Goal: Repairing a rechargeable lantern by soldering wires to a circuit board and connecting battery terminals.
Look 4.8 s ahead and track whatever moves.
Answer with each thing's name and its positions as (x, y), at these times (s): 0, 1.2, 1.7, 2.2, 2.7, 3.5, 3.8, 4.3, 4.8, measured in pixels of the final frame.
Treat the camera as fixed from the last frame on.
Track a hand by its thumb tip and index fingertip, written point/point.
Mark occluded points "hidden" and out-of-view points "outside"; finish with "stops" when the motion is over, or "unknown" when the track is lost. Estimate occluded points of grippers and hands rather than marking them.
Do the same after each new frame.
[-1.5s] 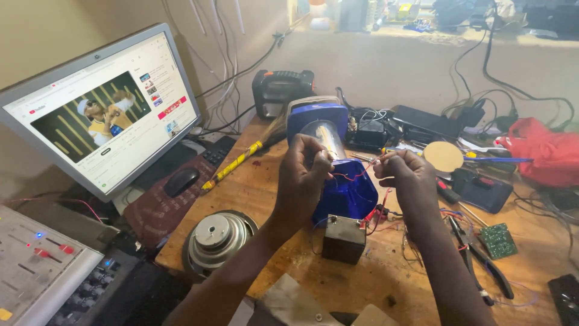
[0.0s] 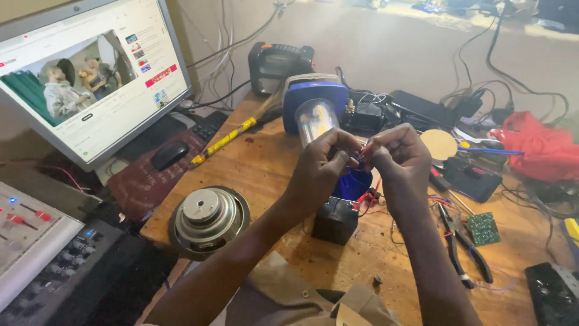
thin red lantern wire: (356, 161) (351, 172) (340, 169) (352, 177) (351, 177) (353, 177) (354, 178) (360, 167) (360, 167)
short thin wire piece: hidden hidden (372, 142) (355, 148) (357, 142) (354, 151) (353, 151) hidden hidden
left hand: (346, 151)/(360, 148) (345, 148)/(351, 128) (330, 148)/(338, 146) (354, 156)/(355, 135) (346, 153)/(346, 142) (351, 151)/(350, 143) (351, 152)/(356, 144) (351, 149)/(349, 147) (355, 161)/(344, 161)
right hand: (375, 150)/(374, 142) (369, 147)/(364, 146) (395, 144)/(394, 143) (364, 158)/(354, 145) (374, 150)/(370, 144) (361, 159)/(356, 146) (361, 160)/(359, 154) (362, 163)/(354, 157) (364, 163)/(355, 163)

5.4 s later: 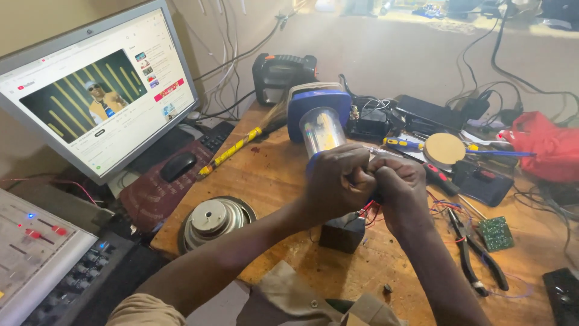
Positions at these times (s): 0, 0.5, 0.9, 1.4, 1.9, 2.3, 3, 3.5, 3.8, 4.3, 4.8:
black-handled pliers: (467, 243) (467, 243) (467, 243) (482, 221) (481, 218) (478, 214) (496, 237) hidden hidden hidden hidden
short thin wire piece: (372, 156) (383, 154) (393, 153) (449, 198) (458, 207) (458, 205) (473, 202) (451, 203) (423, 183) hidden hidden
left hand: (364, 169)/(364, 176) (380, 152)/(385, 146) (389, 152)/(392, 153) (438, 200)/(440, 199) (452, 201)/(449, 205) (448, 206)/(443, 204) (461, 202)/(461, 204) (451, 202)/(450, 201) (416, 184)/(428, 174) (397, 169)/(391, 166) (395, 161)/(385, 167)
right hand: (377, 171)/(368, 173) (389, 162)/(383, 148) (439, 185)/(447, 170) (473, 238)/(477, 258) (456, 232)/(443, 222) (449, 229)/(446, 235) (479, 252)/(493, 244) (454, 212)/(435, 197) (427, 190)/(415, 188) (408, 166)/(404, 169) (401, 172)/(390, 173)

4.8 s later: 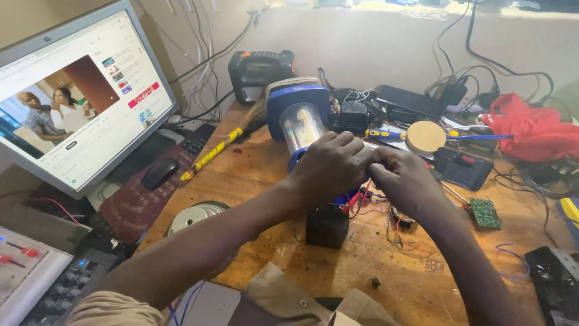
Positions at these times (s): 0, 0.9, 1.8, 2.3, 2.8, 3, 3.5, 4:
thin red lantern wire: hidden hidden hidden hidden hidden (330, 175) (332, 177) (318, 160)
short thin wire piece: hidden hidden hidden hidden (383, 151) (381, 142) (339, 157) (316, 151)
left hand: (367, 154)/(357, 161) (362, 152)/(375, 165) (365, 159)/(360, 164) (362, 155)/(370, 170) (366, 182)/(376, 158) (312, 159)/(327, 155) (321, 172)/(321, 164) (316, 154)/(312, 155)
right hand: (376, 164)/(365, 166) (376, 163)/(369, 165) (376, 168)/(370, 172) (382, 163)/(377, 167) (397, 143)/(385, 156) (391, 142)/(386, 146) (346, 165)/(343, 158) (323, 153)/(319, 148)

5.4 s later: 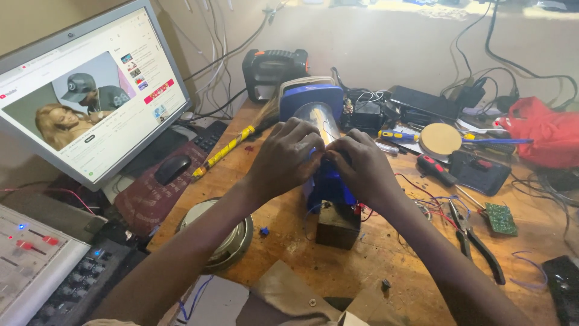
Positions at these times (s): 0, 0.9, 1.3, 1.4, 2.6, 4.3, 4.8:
thin red lantern wire: (325, 157) (324, 153) (327, 154) (329, 154) (327, 158) (348, 177) (344, 173)
left hand: (324, 151)/(317, 152) (324, 154)/(322, 150) (329, 155)/(324, 154) (329, 156)/(324, 155) (323, 152)/(322, 152) (336, 166)/(334, 168) (333, 164)/(331, 163)
right hand: (330, 153)/(328, 150) (331, 146)/(329, 143) (332, 150)/(330, 145) (335, 149)/(335, 145) (337, 147)/(336, 140) outside unknown

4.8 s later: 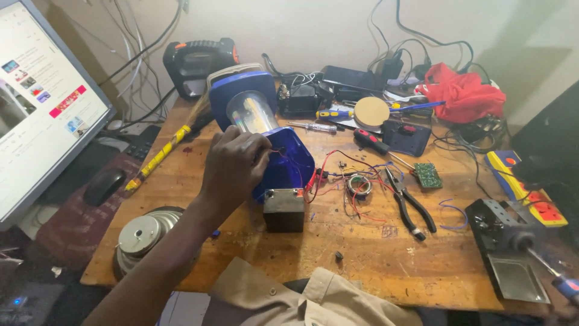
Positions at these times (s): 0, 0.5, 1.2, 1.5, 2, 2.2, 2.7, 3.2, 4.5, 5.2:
blue soldering iron: (514, 246) (440, 212) (306, 194) (309, 187) (303, 188) (301, 190) (300, 191) (306, 192) stops

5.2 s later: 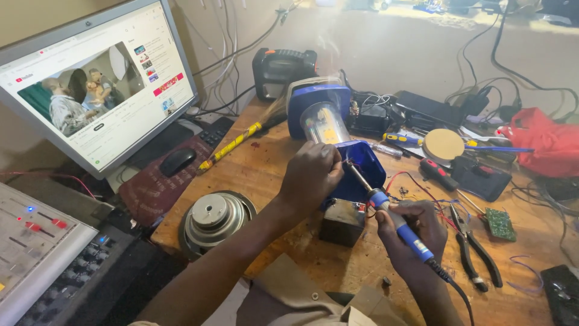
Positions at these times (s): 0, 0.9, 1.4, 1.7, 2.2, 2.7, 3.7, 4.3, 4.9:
blue soldering iron: (385, 206) (383, 206) (410, 221) (509, 282) outside outside outside stops
thin red lantern wire: (348, 165) (349, 165) (352, 165) (353, 170) (367, 170) (364, 173) (359, 169) (350, 168) (355, 172)
left hand: (339, 163)/(335, 166) (338, 162)/(336, 166) (338, 163)/(335, 166) (340, 166)/(338, 165) (350, 168)/(348, 167) (348, 170)/(345, 171) (346, 168)/(348, 163) stops
right hand: (379, 214)/(393, 210) (378, 215)/(395, 213) (411, 230)/(427, 228) unknown

